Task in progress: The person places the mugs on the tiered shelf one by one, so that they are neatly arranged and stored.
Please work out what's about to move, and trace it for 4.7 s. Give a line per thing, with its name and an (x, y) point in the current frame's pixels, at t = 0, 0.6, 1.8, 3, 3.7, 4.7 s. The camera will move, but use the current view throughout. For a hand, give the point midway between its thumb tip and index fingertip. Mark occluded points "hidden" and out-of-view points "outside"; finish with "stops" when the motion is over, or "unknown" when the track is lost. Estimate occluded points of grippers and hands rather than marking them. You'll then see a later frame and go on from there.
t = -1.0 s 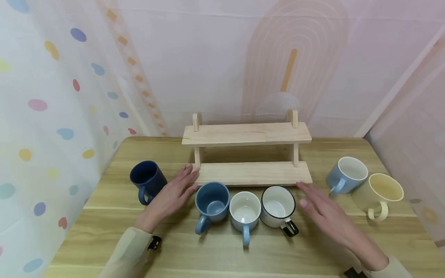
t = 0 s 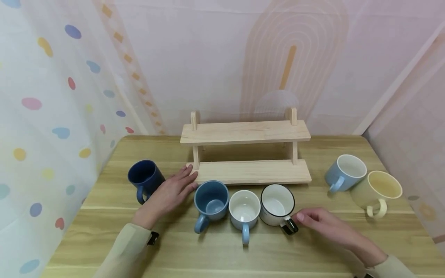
white mug with black rim and handle: (277, 206) (277, 206) (282, 189) (296, 138) (293, 123) (283, 117)
right hand: (283, 217) (276, 221) (289, 208) (294, 160) (288, 140) (275, 128)

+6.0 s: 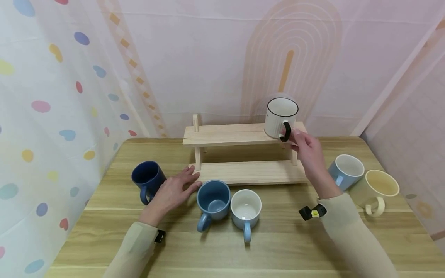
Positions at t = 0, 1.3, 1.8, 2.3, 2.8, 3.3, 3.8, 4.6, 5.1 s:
light blue mug with white interior: (246, 211) (246, 211) (246, 211) (246, 211) (246, 211) (246, 211) (250, 212) (257, 197) (260, 179)
right hand: (278, 130) (267, 187) (260, 214) (251, 226) (239, 233) (235, 234) (248, 232) (259, 211) (259, 195)

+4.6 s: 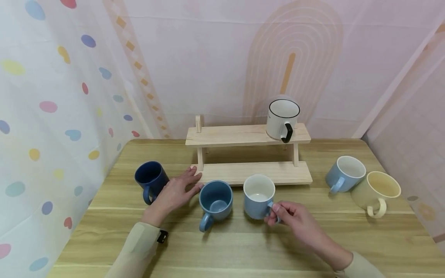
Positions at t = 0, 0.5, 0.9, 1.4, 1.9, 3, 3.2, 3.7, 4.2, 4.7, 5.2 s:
light blue mug with white interior: (259, 197) (261, 179) (261, 165) (259, 147) (257, 131) (254, 117) (254, 116) (251, 118) stops
right hand: (261, 212) (261, 195) (259, 183) (254, 166) (249, 149) (242, 127) (241, 126) (238, 126) (236, 127) (241, 130) (249, 151)

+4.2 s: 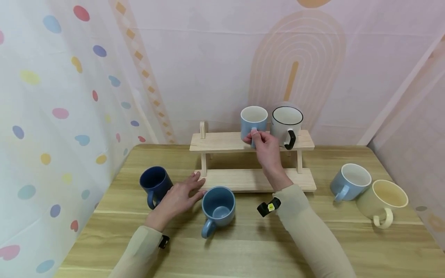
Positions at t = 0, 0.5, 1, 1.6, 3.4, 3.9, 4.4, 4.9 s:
right hand: (240, 133) (244, 135) (252, 157) (262, 188) unknown

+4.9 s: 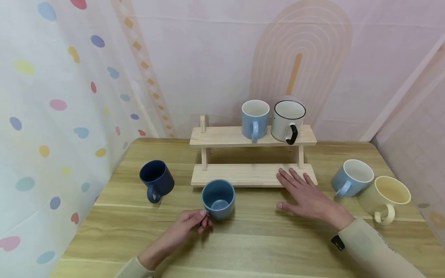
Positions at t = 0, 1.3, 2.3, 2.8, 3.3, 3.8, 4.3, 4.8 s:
teal blue mug: (218, 200) (213, 169) (218, 134) (218, 122) (220, 120) stops
left hand: (196, 218) (190, 191) (203, 152) (207, 137) (212, 132) (219, 131) (219, 130) (212, 132)

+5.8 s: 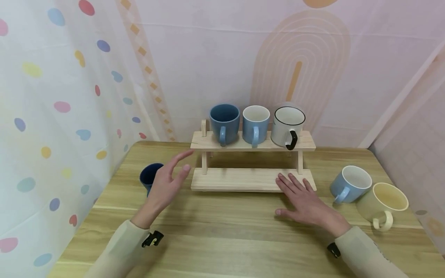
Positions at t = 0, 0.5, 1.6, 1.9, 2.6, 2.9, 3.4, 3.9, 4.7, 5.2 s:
navy blue mug: (149, 175) (149, 175) (149, 175) (149, 175) (160, 183) (159, 182) (158, 174) (176, 172) (204, 167) (213, 167)
left hand: (182, 158) (165, 169) (128, 184) (133, 190) (149, 192) (143, 193) (147, 190) (161, 190) (193, 186) (205, 182)

